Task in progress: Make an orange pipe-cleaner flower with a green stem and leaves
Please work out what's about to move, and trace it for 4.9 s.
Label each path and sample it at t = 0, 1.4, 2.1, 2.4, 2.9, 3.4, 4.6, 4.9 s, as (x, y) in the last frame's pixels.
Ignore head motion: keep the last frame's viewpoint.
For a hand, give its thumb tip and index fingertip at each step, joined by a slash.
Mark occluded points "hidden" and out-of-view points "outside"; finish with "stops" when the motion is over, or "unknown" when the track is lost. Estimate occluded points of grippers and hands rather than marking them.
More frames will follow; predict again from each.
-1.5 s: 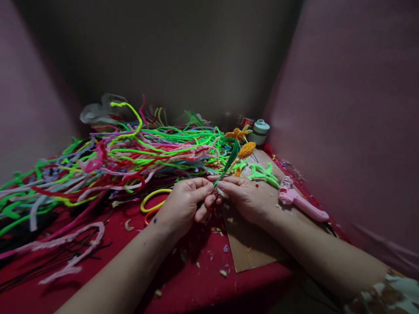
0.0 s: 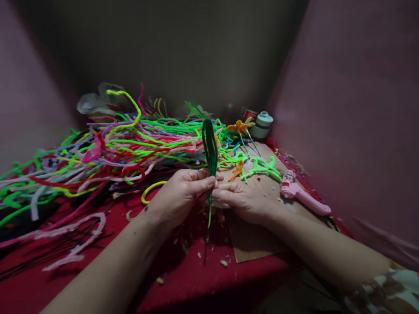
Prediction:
left hand: (221, 182)/(222, 187) (224, 182)/(218, 186) (223, 181)/(219, 190) (219, 174)/(219, 176) (223, 182)/(219, 188) (218, 186)/(216, 201) (219, 181)/(215, 192) (219, 179)/(218, 195)
right hand: (211, 195)/(215, 210) (217, 194)/(219, 205) (215, 196)/(214, 211) (216, 189)/(223, 204) (213, 194)/(217, 208) (215, 199)/(203, 216) (219, 185)/(210, 212) (220, 188)/(217, 214)

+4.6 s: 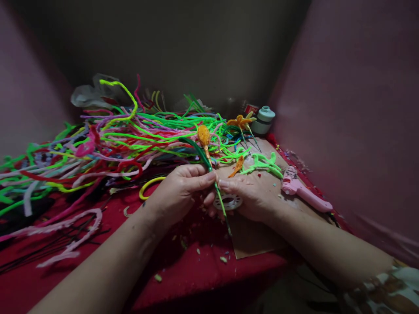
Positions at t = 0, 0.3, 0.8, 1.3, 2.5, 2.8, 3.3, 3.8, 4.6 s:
orange pipe-cleaner flower bud with green stem and leaf: (212, 170) (211, 170) (216, 168) (209, 172) (210, 171) (211, 176) (203, 176) (205, 175) (209, 174)
left hand: (220, 176)/(215, 188) (219, 174)/(218, 191) (220, 171)/(219, 182) (222, 177)/(224, 188) (220, 177)/(218, 189) (225, 190)/(220, 197) (217, 186)/(210, 196) (219, 182)/(207, 193) (222, 181)/(204, 191)
right hand: (219, 181)/(210, 208) (220, 184)/(217, 210) (220, 186)/(215, 198) (226, 170)/(212, 203) (215, 189)/(215, 209) (214, 201)/(217, 210) (219, 193)/(215, 203) (216, 187)/(217, 200) (214, 194)/(216, 199)

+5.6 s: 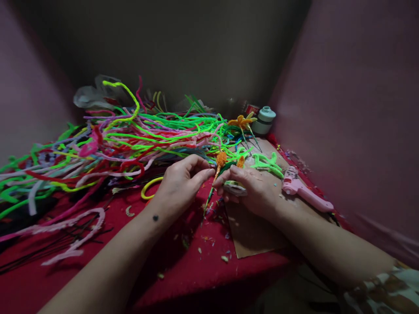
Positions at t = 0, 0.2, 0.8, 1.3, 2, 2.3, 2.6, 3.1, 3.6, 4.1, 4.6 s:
small roll of green tape: (235, 188) (234, 187) (233, 188) (232, 188) (233, 189) (233, 188) (233, 189) (230, 189) (230, 187) (236, 186) (245, 191)
left hand: (214, 171)/(211, 173) (225, 178)/(221, 173) (214, 180)/(218, 187) (214, 177)/(223, 172) (221, 183)/(220, 185) (219, 182)/(220, 184) (219, 185)/(226, 186) (221, 187)/(225, 192) (222, 191)/(220, 196) (220, 198)/(219, 201) (215, 185)/(209, 194)
right hand: (230, 167)/(215, 186) (228, 169)/(223, 193) (226, 171)/(230, 191) (225, 173)/(220, 186) (226, 171)/(229, 190) (226, 170)/(224, 187) (227, 172)/(221, 182) (227, 176)/(217, 176) (229, 179)/(218, 172) (227, 190)/(221, 168) (227, 195)/(223, 193)

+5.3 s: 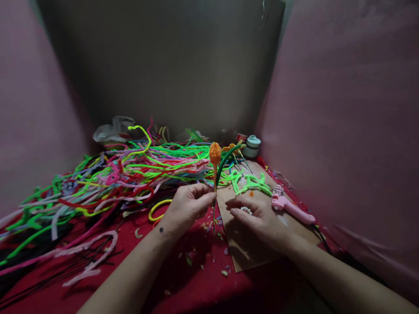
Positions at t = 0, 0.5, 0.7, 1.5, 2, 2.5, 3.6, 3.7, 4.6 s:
orange pipe-cleaner flower bud with green stem and leaf: (215, 181) (194, 176) (197, 178) (214, 176) (214, 178) stops
left hand: (218, 195)/(214, 203) (204, 180)/(201, 183) (206, 184)/(203, 191) (214, 193)/(209, 205) (217, 196)/(211, 205) (215, 197)/(209, 208) (214, 197)/(206, 212) stops
right hand: (230, 210)/(224, 207) (198, 200)/(200, 207) (202, 199)/(201, 202) (214, 184)/(214, 187) (213, 186)/(212, 188) stops

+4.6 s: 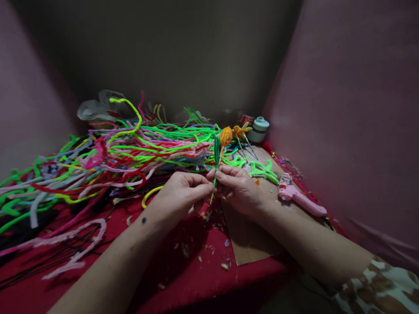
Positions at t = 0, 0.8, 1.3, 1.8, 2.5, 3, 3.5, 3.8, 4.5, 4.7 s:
left hand: (215, 187)/(204, 201) (213, 185)/(203, 201) (212, 187)/(202, 195) (210, 187)/(203, 197) (206, 185)/(201, 195) (204, 176)/(204, 177) (209, 179)/(209, 183) (209, 185)/(213, 182) (211, 184)/(207, 183) (206, 183)/(205, 175)
right hand: (215, 175)/(210, 178) (214, 175)/(209, 178) (215, 177)/(208, 178) (218, 178)/(210, 179) (214, 178)/(212, 178) (215, 179)/(214, 179) (215, 182)/(212, 179) (216, 182)/(215, 181) (210, 186)/(211, 180) (210, 187)/(211, 182)

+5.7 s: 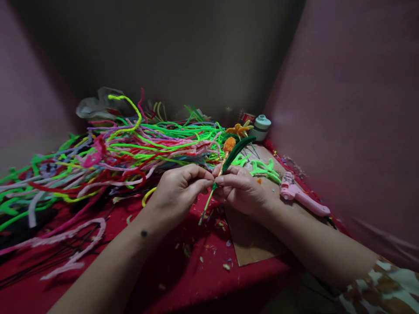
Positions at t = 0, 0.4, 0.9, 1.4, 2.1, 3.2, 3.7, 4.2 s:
orange pipe-cleaner flower bud with green stem and leaf: (221, 173) (223, 171) (224, 173) (225, 174) (234, 181) (227, 166) (219, 172) (211, 172)
left hand: (213, 181)/(214, 186) (212, 180)/(209, 187) (209, 182)/(206, 186) (208, 185)/(203, 175) (212, 184)/(206, 177) (214, 175)/(210, 179) (212, 170)/(210, 177) (217, 179)/(213, 184)
right hand: (217, 182)/(217, 176) (214, 183)/(214, 180) (212, 187)/(213, 186) (212, 188)/(214, 187) (217, 186)/(215, 186) (212, 181)/(215, 174) (206, 192)/(204, 190) (201, 205)/(199, 204)

